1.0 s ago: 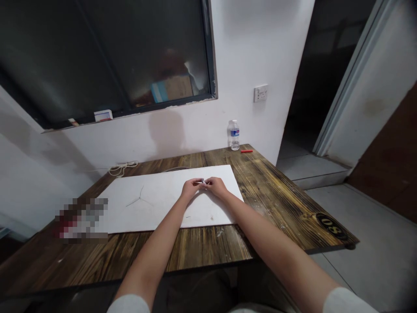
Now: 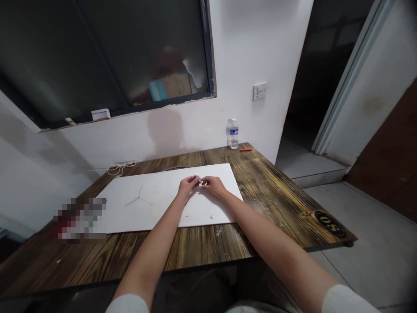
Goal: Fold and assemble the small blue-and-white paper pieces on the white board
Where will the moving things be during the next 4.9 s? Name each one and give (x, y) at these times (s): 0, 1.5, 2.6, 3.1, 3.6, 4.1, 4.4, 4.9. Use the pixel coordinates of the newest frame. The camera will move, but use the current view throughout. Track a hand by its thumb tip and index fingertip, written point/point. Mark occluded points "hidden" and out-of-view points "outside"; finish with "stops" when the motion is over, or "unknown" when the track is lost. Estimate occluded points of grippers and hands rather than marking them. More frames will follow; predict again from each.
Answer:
right hand: (201, 187)/(199, 182) (203, 187)/(201, 182) (202, 187)/(197, 178) (204, 181)/(200, 177) (200, 186)/(202, 185) (201, 181)/(201, 179) (205, 180)/(203, 180) (207, 180)/(206, 181)

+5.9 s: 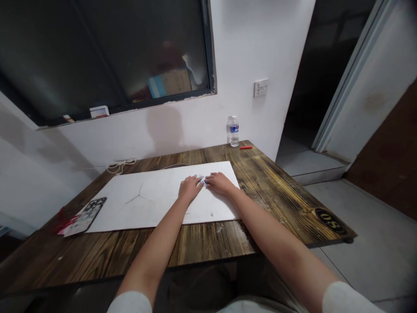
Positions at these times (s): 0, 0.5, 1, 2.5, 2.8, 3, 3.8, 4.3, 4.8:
blue-and-white paper piece: (203, 182) (198, 189) (208, 190) (203, 192) (203, 192) (200, 193) (194, 199) stops
blue-and-white paper piece: hidden hidden hidden (214, 194) (214, 194) (211, 196) (207, 199) (211, 186) (209, 193)
left hand: (203, 184)/(203, 179) (198, 181)/(197, 177) (212, 194)/(213, 182) (205, 189)/(204, 178) (194, 180)/(192, 184) (201, 178)/(202, 181) (199, 179)/(200, 183) (206, 189)/(210, 182) (200, 184)/(203, 182)
right hand: (206, 186)/(204, 184) (201, 194)/(197, 193) (211, 178)/(208, 177) (213, 183)/(209, 179) (217, 191)/(210, 189) (215, 199)/(204, 196) (210, 201)/(200, 181) (213, 183)/(209, 177) (208, 191)/(203, 178)

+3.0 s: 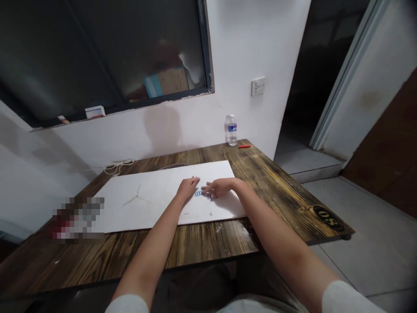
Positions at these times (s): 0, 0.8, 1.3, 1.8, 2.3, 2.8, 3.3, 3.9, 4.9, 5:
blue-and-white paper piece: (199, 193) (193, 199) (193, 199) (193, 199) (193, 199) (193, 199) (193, 199) (193, 199) hidden hidden
blue-and-white paper piece: (210, 196) (206, 199) (210, 186) (207, 193) (210, 188) (205, 189) (206, 183) (210, 189) (207, 182) (207, 185)
left hand: (200, 178)/(201, 181) (198, 179)/(199, 183) (204, 189)/(208, 181) (199, 184)/(202, 181) (204, 202)/(207, 192) (196, 184)/(194, 180) (193, 183)/(195, 181) (203, 188)/(204, 182) (207, 194)/(211, 184) (205, 189)/(208, 181)
right hand: (213, 199)/(203, 196) (209, 201)/(199, 181) (211, 183)/(208, 177) (207, 191)/(202, 178) (214, 181)/(211, 181) (207, 191)/(202, 187) (210, 184)/(208, 181) stops

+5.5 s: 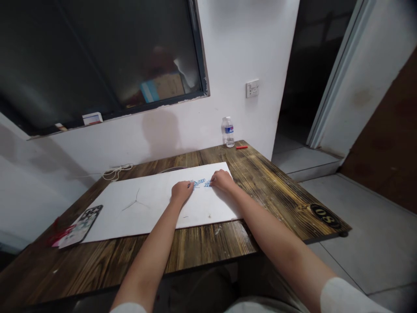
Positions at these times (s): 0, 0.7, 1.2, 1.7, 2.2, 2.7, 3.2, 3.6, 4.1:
blue-and-white paper piece: (208, 183) (207, 184) (207, 185) (210, 191) (209, 194) (208, 193) hidden hidden hidden
blue-and-white paper piece: (195, 184) (180, 192) (195, 184) (198, 185) (201, 185) (201, 185) (201, 185) (200, 186) (200, 188)
left hand: (193, 183)/(193, 188) (209, 195)/(213, 190) (191, 181)/(191, 188) (198, 187)/(199, 185) (197, 184)/(198, 182) (196, 186)/(190, 190) (212, 198)/(214, 186) (208, 196)/(211, 193) (198, 189)/(198, 190)
right hand: (211, 185)/(210, 183) (205, 187)/(204, 180) (211, 189)/(209, 188) (212, 189)/(210, 184) (208, 191)/(206, 182) (212, 192)/(209, 187) (208, 195)/(205, 179) (206, 194)/(202, 183) (213, 191)/(210, 190)

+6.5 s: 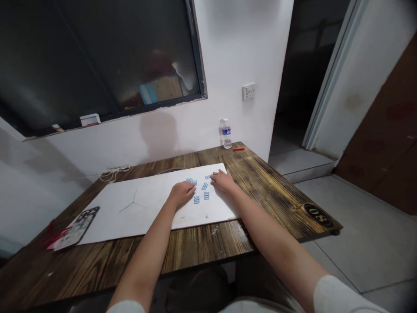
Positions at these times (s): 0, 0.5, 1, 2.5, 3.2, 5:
blue-and-white paper piece: (207, 196) (205, 197) hidden (197, 204) (197, 208) hidden
blue-and-white paper piece: (190, 180) (190, 180) (190, 180) (190, 180) (186, 184) (180, 189)
blue-and-white paper piece: (205, 186) (204, 187) (196, 185) (196, 185) (199, 183) (196, 181)
left hand: (195, 189)/(197, 189) (195, 192)/(194, 182) (197, 192)/(200, 182) (187, 182)/(187, 181) (189, 189)/(186, 181) (205, 203)/(209, 189)
right hand: (212, 182)/(209, 179) (206, 200)/(201, 186) (188, 211)/(187, 187) (200, 202)/(193, 188) (201, 208)/(192, 193) (203, 186)/(199, 184)

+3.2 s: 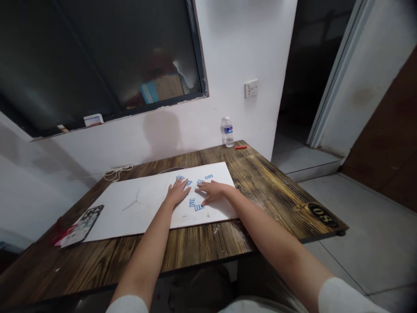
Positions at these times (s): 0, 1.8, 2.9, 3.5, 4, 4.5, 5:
left hand: (190, 187)/(188, 180) (207, 202)/(210, 188) (211, 195)/(208, 181) (195, 180)/(190, 174) (202, 177)/(197, 170) (225, 186)/(224, 176) (213, 207)/(218, 196)
right hand: (202, 206)/(194, 192) (204, 185)/(200, 183) (207, 172)/(203, 171) (211, 182)/(207, 181) (213, 172)/(210, 171) (224, 164)/(217, 166) (218, 169)/(213, 172)

